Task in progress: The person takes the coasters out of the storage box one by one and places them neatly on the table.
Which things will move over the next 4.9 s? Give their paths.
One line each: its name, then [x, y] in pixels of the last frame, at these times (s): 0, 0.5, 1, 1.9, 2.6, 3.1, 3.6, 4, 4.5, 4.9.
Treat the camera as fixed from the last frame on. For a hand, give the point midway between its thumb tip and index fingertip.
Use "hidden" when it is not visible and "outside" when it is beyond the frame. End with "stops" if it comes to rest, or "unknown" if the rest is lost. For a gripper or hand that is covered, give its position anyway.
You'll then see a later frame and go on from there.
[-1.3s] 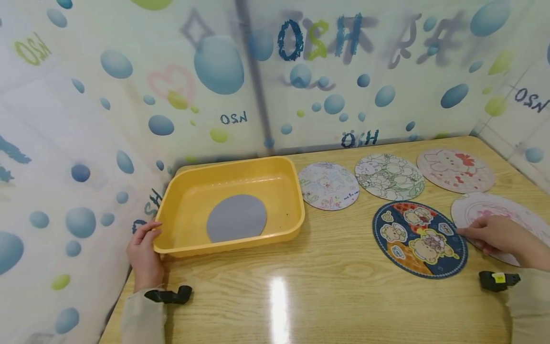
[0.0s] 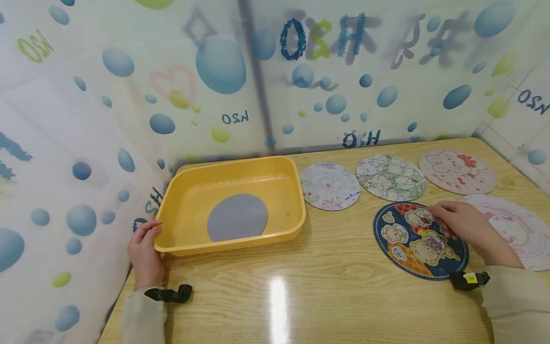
right hand: [430, 215] [414, 212] [400, 211] [377, 214] [340, 216] [321, 212] [300, 207] [284, 206] [266, 204] [261, 203]

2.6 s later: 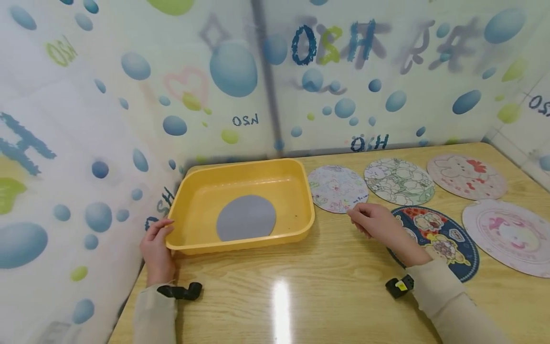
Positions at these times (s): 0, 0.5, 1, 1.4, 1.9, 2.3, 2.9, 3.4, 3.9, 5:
right hand: [349, 218] [330, 214] [310, 208] [294, 207] [277, 205] [271, 204] [265, 217] [267, 220] [264, 229] [262, 227]

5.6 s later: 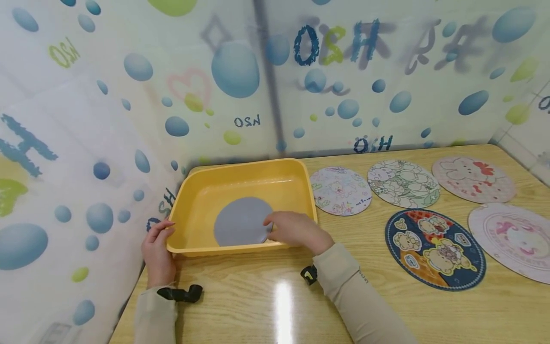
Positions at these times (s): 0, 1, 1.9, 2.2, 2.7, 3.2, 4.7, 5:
plain gray round coaster: [243, 223] [236, 222] [226, 223] [222, 223] [222, 223] [219, 224] stops
right hand: [261, 230] [253, 222] [240, 211] [240, 209] [239, 218] [230, 236] [230, 232] [231, 228]

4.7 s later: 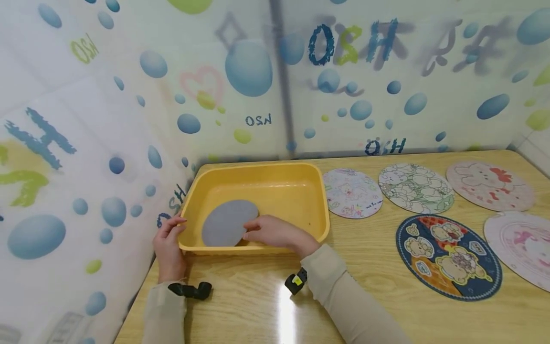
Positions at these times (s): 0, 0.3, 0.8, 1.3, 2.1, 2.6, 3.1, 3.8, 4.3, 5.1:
plain gray round coaster: [229, 224] [228, 224] [239, 221] [246, 217] [244, 214] [240, 202] [249, 203] [262, 209] [280, 209] [281, 217]
right hand: [239, 230] [241, 227] [250, 219] [260, 204] [254, 209] [258, 198] [271, 198] [284, 198] [299, 186] [295, 190]

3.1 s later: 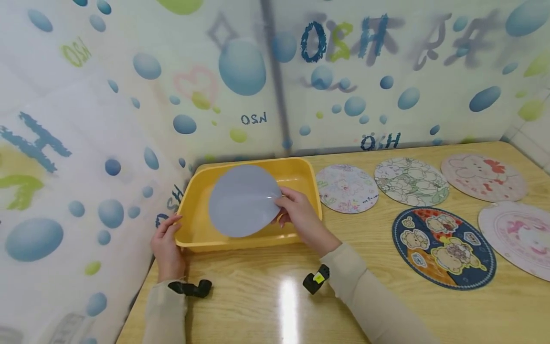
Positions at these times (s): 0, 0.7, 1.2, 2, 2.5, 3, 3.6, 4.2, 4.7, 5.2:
plain gray round coaster: [245, 201] [258, 206] [276, 206] [278, 214] [285, 215] [305, 213] [308, 220] stops
right hand: [266, 195] [280, 195] [294, 182] [291, 186] [297, 186] [314, 184] [318, 195] [323, 204] [324, 209] [325, 209]

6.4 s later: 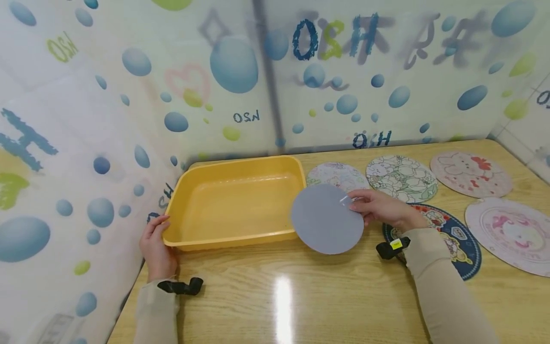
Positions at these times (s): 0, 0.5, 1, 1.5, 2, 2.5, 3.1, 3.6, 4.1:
plain gray round coaster: [327, 219] [347, 223] [343, 229] [343, 233] [344, 237] [344, 240] [347, 241] stops
right hand: [343, 203] [358, 202] [354, 208] [353, 212] [358, 215] [355, 211] [363, 216] [367, 219] [368, 220]

